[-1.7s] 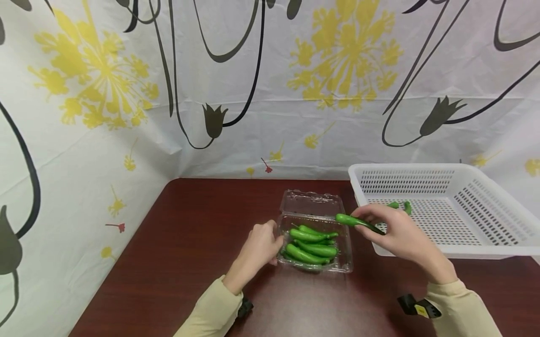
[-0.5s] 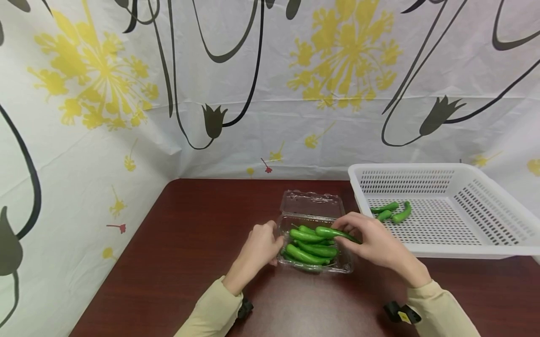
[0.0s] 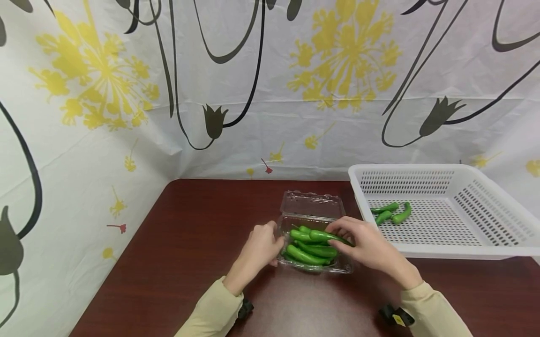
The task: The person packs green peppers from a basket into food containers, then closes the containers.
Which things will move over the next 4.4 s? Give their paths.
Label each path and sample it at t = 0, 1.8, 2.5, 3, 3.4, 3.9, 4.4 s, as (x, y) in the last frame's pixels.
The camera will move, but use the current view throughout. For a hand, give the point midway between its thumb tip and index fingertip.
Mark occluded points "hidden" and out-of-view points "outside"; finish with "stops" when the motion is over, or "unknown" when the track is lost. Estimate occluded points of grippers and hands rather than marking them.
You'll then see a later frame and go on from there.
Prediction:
long green pepper: (328, 237) (313, 247) (310, 248) (309, 245) stops
right hand: (333, 238) (316, 248) (314, 248) (315, 245) (316, 243) (317, 242) (321, 241)

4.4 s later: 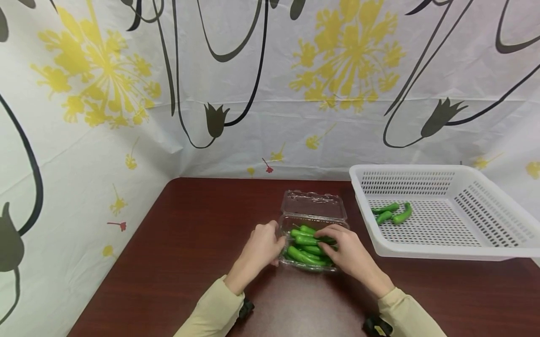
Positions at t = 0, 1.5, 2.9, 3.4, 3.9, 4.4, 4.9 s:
right hand: (321, 240) (322, 234) (345, 209) (357, 204) (367, 200) (376, 198) (384, 194)

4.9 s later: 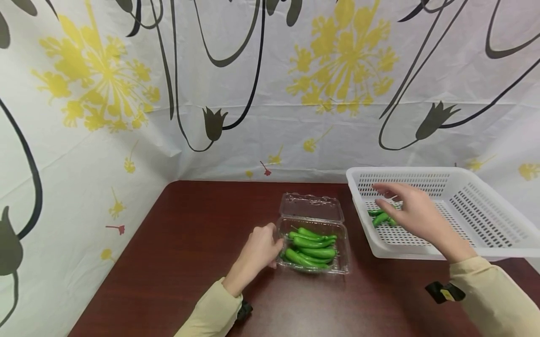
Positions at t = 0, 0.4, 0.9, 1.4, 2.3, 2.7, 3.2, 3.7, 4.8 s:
right hand: (380, 195) (388, 193) (394, 191) (397, 191) (397, 198) (398, 204) (397, 211) (399, 216) (403, 224)

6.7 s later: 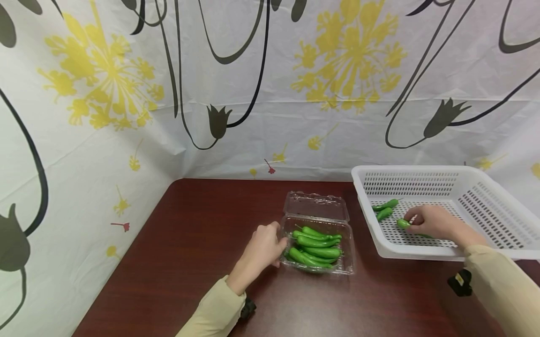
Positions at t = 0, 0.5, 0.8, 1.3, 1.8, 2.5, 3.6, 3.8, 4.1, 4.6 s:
curved green pepper: (409, 227) (410, 224) (411, 221) (411, 218) (409, 214) (404, 210) (394, 209) (392, 209) (390, 208) (387, 208)
right hand: (410, 228) (410, 226) (410, 222) (408, 218) (407, 215) (404, 211) (394, 211) (392, 211) (390, 210) (386, 210)

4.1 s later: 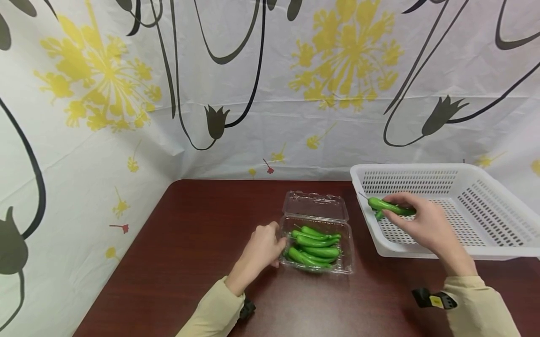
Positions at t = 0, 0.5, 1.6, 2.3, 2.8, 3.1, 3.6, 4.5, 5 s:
curved green pepper: (389, 207) (385, 207) (372, 210) (360, 214) (348, 220) (344, 222) (335, 226) (324, 235) (318, 241)
right hand: (389, 209) (384, 209) (373, 212) (362, 216) (351, 221) (346, 224) (339, 228) (326, 236) (322, 241)

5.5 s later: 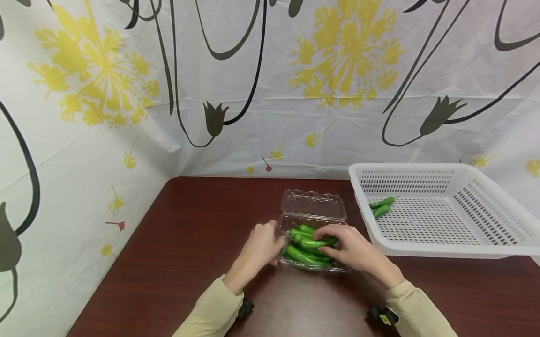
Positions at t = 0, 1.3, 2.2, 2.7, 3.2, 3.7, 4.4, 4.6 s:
curved green pepper: (316, 244) (316, 254) stops
right hand: (320, 245) (320, 254) (321, 251) (325, 237) (331, 227) (338, 222) (352, 210) (354, 206)

